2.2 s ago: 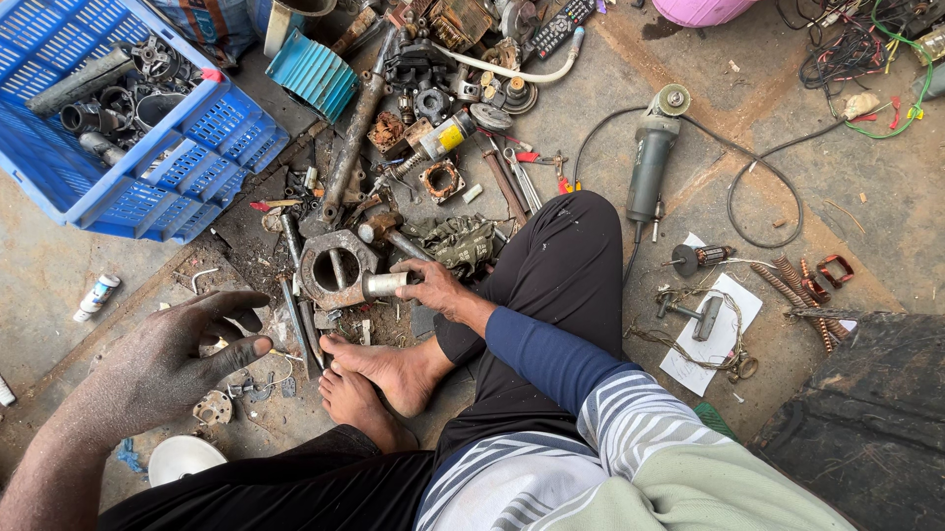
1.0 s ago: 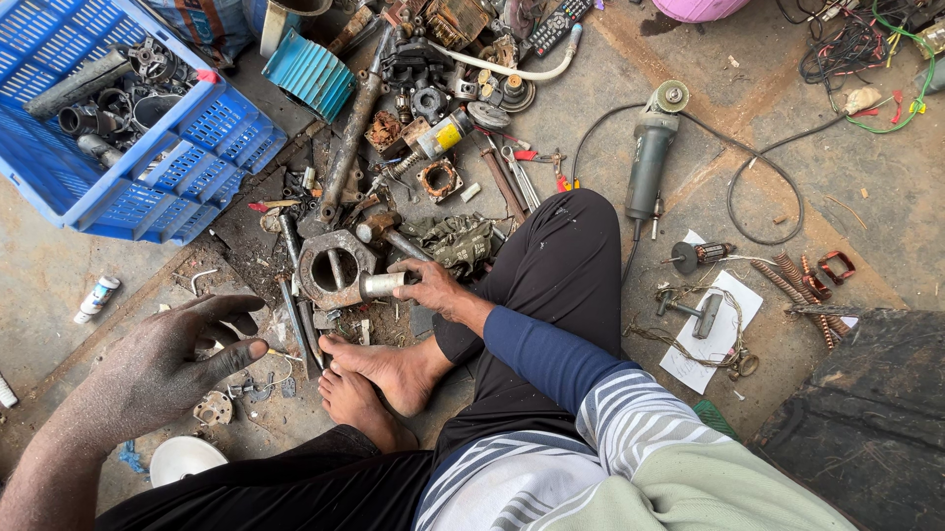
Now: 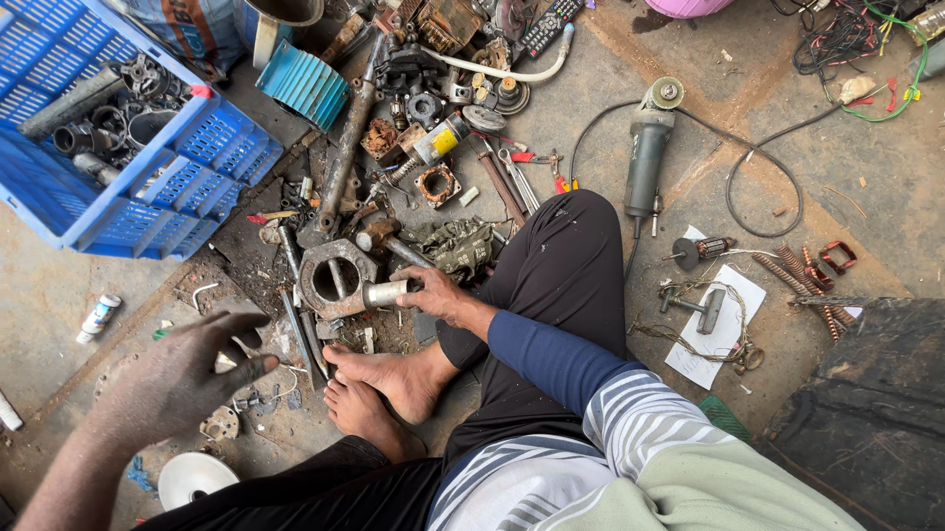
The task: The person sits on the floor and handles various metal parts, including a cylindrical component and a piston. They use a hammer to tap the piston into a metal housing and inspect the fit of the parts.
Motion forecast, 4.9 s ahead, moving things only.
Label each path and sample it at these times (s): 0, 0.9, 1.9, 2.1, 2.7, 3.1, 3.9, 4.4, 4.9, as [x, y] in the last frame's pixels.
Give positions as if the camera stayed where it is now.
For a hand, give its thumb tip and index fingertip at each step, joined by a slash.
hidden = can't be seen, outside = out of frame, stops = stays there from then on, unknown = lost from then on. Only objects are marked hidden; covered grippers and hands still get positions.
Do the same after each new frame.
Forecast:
left hand: [283, 361]/[261, 325] [265, 354]/[250, 316] [255, 352]/[242, 322] [254, 354]/[241, 323] [252, 353]/[238, 322] [250, 355]/[237, 323] [247, 352]/[236, 322] stops

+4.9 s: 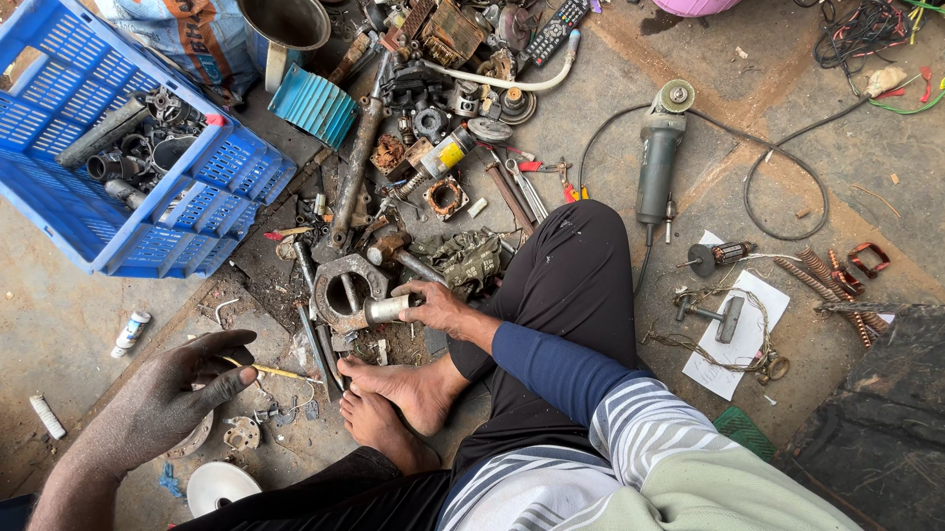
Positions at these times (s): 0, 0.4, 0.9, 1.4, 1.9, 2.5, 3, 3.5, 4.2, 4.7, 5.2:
silver cylindrical drain fitting: [390, 308] [390, 308] [389, 308] [389, 309] [389, 310] [387, 309] [387, 309] [391, 267] [468, 106] [425, 211] [432, 225]
left hand: [258, 369]/[253, 340] [257, 368]/[251, 343] [255, 368]/[248, 342] [254, 368]/[249, 342] [252, 370]/[243, 345] [250, 370]/[242, 342] [248, 371]/[240, 342] [245, 364]/[236, 336] [242, 367]/[236, 339] [246, 378]/[235, 349] [255, 380]/[241, 347]
right hand: [404, 318]/[394, 296] [403, 318]/[393, 296] [402, 318]/[392, 296] [401, 320]/[391, 298] [400, 320]/[390, 298] [399, 320]/[389, 298] [401, 320]/[390, 298] [408, 275]/[402, 248] [497, 99]/[476, 107] [441, 234]/[430, 210] [436, 254]/[420, 205]

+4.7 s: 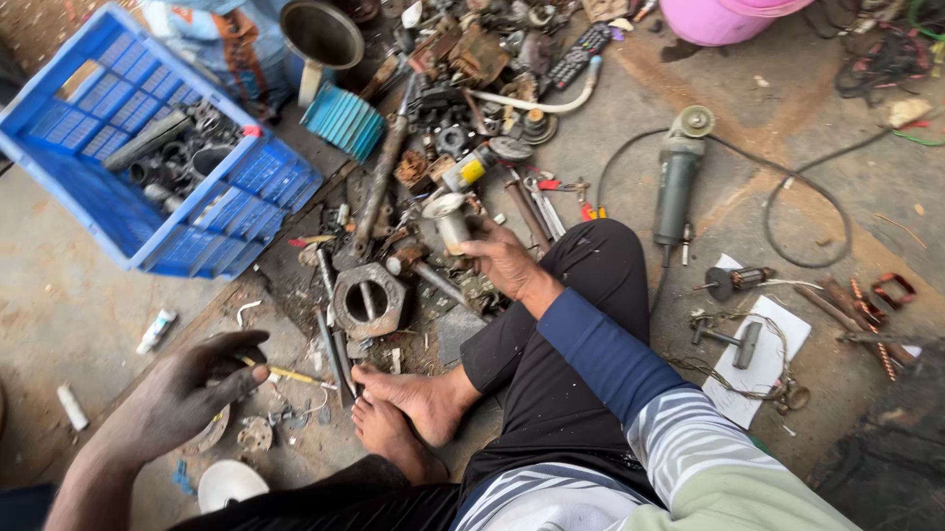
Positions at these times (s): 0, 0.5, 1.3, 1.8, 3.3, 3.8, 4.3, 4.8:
silver cylindrical drain fitting: [450, 221] [462, 232] [445, 252] [417, 231] [302, 88] [307, 86] stops
left hand: [269, 369]/[260, 341] [276, 371]/[266, 340] [277, 381]/[266, 347] [277, 394]/[272, 347] [307, 433]/[326, 391] [326, 416]/[345, 378] [308, 413]/[322, 372] [335, 404]/[326, 342]
right hand: [464, 245]/[455, 223] [458, 264]/[446, 216] [451, 257]/[447, 257] [409, 244]/[407, 236] [302, 112]/[282, 101] [309, 103]/[300, 81] outside [474, 65]/[479, 36]

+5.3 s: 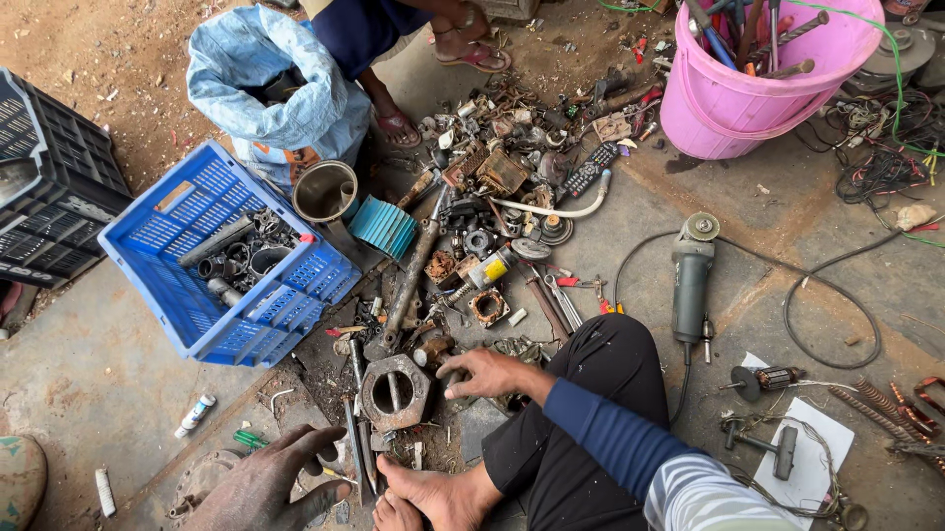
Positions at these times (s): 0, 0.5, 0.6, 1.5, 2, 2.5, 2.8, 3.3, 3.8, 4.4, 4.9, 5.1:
left hand: [352, 490]/[346, 427] [347, 481]/[346, 426] [344, 478]/[340, 422] [332, 470]/[327, 422] [329, 467]/[324, 423] [327, 467]/[323, 422] [326, 466]/[320, 423] stops
right hand: [450, 395]/[443, 373] [459, 384]/[461, 369] [459, 383]/[461, 367] [454, 382]/[457, 368] stops

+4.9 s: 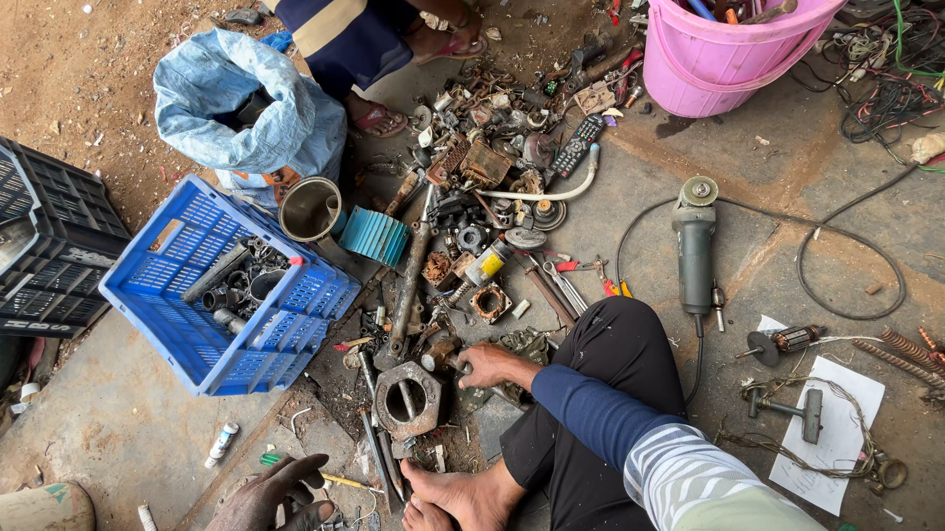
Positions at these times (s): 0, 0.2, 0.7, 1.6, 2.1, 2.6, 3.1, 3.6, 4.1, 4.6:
small metal piston: [502, 208] [502, 208] [502, 208] [502, 208] [502, 208] [502, 208] [502, 208] [513, 208] [439, 308] [372, 431]
left hand: [332, 499]/[325, 457] [333, 500]/[323, 456] [329, 501]/[319, 457] [306, 523]/[294, 465] [301, 512]/[290, 466] [303, 506]/[299, 459] [315, 494]/[306, 453] [335, 464]/[324, 426] [396, 403]/[372, 348] [383, 465]/[359, 410]
right hand: [463, 387]/[463, 366] [464, 387]/[463, 366] [462, 385]/[461, 364] [471, 337]/[459, 335] [469, 330]/[464, 316] [535, 203]/[532, 196] [505, 217]/[519, 193] [502, 224]/[521, 201] [449, 330]/[450, 297] [394, 452]/[384, 421]

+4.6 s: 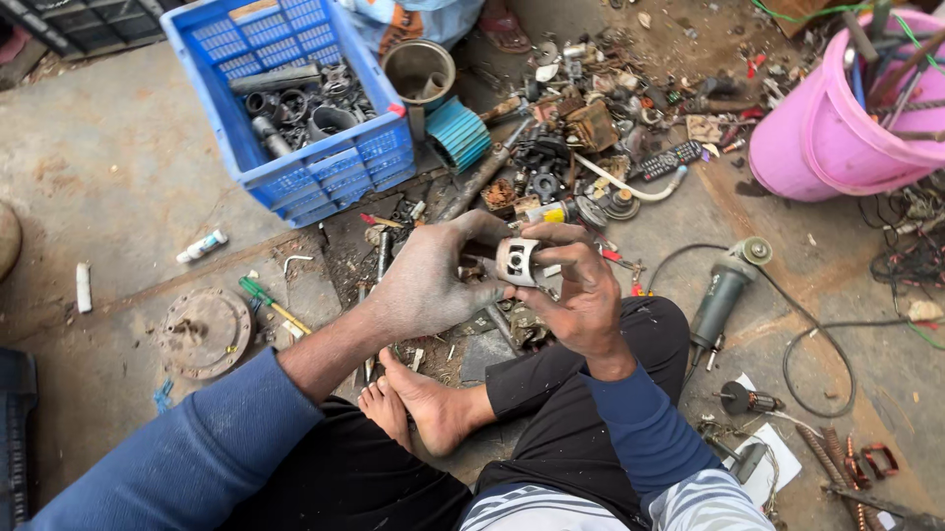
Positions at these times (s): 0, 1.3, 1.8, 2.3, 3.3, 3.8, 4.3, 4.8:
small metal piston: [518, 261] [512, 249] [517, 241] [523, 230] [508, 238] [493, 248] [485, 249] [477, 250]
left hand: [510, 295]/[510, 238] [502, 284]/[504, 204] [521, 286]/[513, 208] [521, 270]/[509, 194] [517, 296]/[512, 206] [497, 292]/[490, 214] [494, 289]/[486, 218] [491, 286]/[477, 225]
right hand: [513, 293]/[538, 258] [514, 273]/[527, 224] [533, 272]/[549, 220] [539, 261]/[558, 211] [510, 266]/[523, 217] [514, 279]/[511, 229] [511, 275]/[508, 232] [508, 278]/[498, 240]

